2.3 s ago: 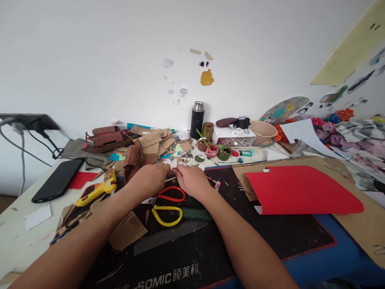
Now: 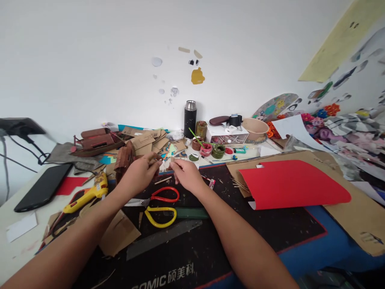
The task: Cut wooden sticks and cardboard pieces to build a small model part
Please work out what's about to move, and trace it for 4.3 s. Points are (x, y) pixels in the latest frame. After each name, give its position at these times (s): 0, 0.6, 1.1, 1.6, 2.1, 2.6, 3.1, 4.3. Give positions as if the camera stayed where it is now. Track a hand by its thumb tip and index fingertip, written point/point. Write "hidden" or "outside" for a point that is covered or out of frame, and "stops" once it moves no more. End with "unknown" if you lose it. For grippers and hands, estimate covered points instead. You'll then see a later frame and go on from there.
short wooden stick piece: hidden hidden hidden (178, 163) (177, 170) (178, 173) (179, 176) hidden
left hand: (162, 161)/(161, 163) (168, 167)/(168, 168) (163, 160)/(156, 171) (164, 164)/(162, 169) (163, 169)/(165, 172) (164, 166)/(163, 164) (157, 158)/(151, 158) (125, 170)/(125, 172)
right hand: (171, 163)/(170, 172) (166, 169)/(169, 177) (168, 167)/(167, 170) (175, 165)/(174, 170) (180, 166)/(181, 170) (181, 169)/(186, 173) (177, 167)/(182, 172) (169, 177)/(174, 176)

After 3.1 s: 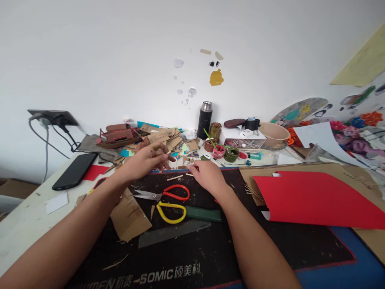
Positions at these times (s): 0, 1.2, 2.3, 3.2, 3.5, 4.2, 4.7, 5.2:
long pale wooden stick: (175, 177) (175, 177) (175, 177) (174, 174) (176, 170) (180, 162) (179, 165) (178, 169)
left hand: (172, 155)/(165, 155) (141, 164)/(141, 166) (142, 168)/(142, 168) (162, 165)/(159, 168) (171, 166)/(170, 168) (182, 161)/(175, 166) (185, 170)/(180, 173) (184, 165)/(178, 169)
right hand: (189, 166)/(193, 172) (181, 175)/(185, 175) (182, 174)/(185, 175) (182, 175)/(182, 176) (181, 172)/(182, 172) (182, 161)/(182, 163) (180, 163)/(184, 170) (180, 161)/(183, 168)

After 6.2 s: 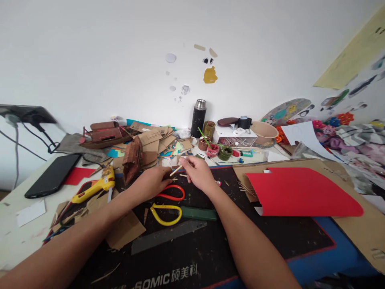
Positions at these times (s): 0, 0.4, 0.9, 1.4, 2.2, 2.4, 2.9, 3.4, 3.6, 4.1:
long pale wooden stick: (176, 170) (176, 171) (177, 170) (164, 153) (171, 158) (171, 159) (178, 169) (178, 168) (175, 164) (172, 157)
short wooden stick piece: (171, 181) (172, 181) (172, 181) (173, 181) (172, 178) (178, 175) (178, 178) stops
left hand: (170, 179)/(173, 177) (172, 170)/(172, 174) (178, 174)/(176, 174) (166, 158)/(161, 164) (174, 165)/(170, 168) (173, 165)/(169, 169) (177, 173)/(175, 177) (177, 173)/(175, 177) (175, 169)/(173, 173) (174, 164)/(170, 170)
right hand: (180, 158)/(184, 169) (179, 160)/(183, 170) (178, 162)/(180, 169) (176, 175)/(177, 175) (179, 177)/(178, 178) (181, 175)/(183, 176) (181, 179)/(183, 180) (179, 174)/(180, 176) (181, 168)/(181, 171) (181, 159)/(186, 171)

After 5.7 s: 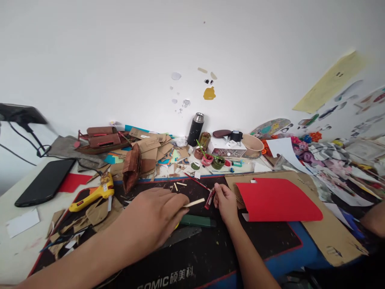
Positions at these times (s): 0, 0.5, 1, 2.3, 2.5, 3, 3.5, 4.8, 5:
long pale wooden stick: (194, 203) hidden hidden (194, 211) stops
thin paint-stained stick: hidden hidden hidden hidden hidden (218, 159) (217, 159) (228, 160) (227, 155)
right hand: (216, 183)/(214, 193) (214, 184)/(213, 194) (213, 185)/(212, 195) (219, 174)/(218, 181) (223, 168)/(222, 170) (219, 165)/(220, 162) (219, 164)/(219, 162) (229, 160)/(226, 159) (232, 154)/(228, 156)

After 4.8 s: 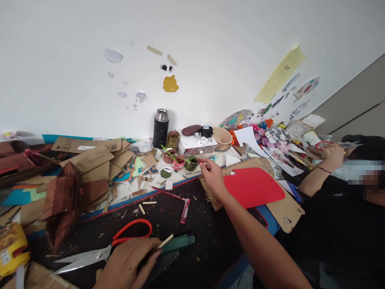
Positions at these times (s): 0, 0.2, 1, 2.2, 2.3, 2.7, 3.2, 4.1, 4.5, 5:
thin paint-stained stick: (200, 161) (199, 157) (177, 158) (184, 156) (184, 156) (183, 159) (183, 160) (173, 155) (174, 157) (193, 159)
right hand: (201, 162)/(198, 161) (203, 156)/(200, 158) (179, 158)/(177, 158) (188, 153)/(185, 158) (187, 153)/(184, 157) (187, 158)/(183, 160) (186, 159)/(183, 163) (175, 157)/(173, 162) (178, 159)/(175, 157) (197, 158)/(195, 160)

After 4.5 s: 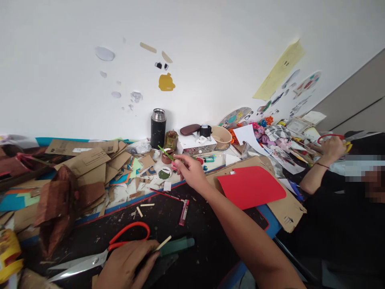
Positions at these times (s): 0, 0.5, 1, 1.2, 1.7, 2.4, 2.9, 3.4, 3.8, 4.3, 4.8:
thin paint-stained stick: (172, 158) (192, 159) (191, 162) (194, 160) (200, 158) (201, 149) (176, 145) (174, 148) hidden hidden hidden
right hand: (176, 160)/(173, 158) (196, 158)/(193, 160) (194, 164)/(191, 163) (199, 159)/(196, 159) (204, 155)/(202, 156) (206, 147)/(203, 147) (180, 140)/(178, 141) (178, 146)/(175, 146) (182, 156)/(180, 156) (167, 155)/(169, 154) (168, 153)/(171, 156)

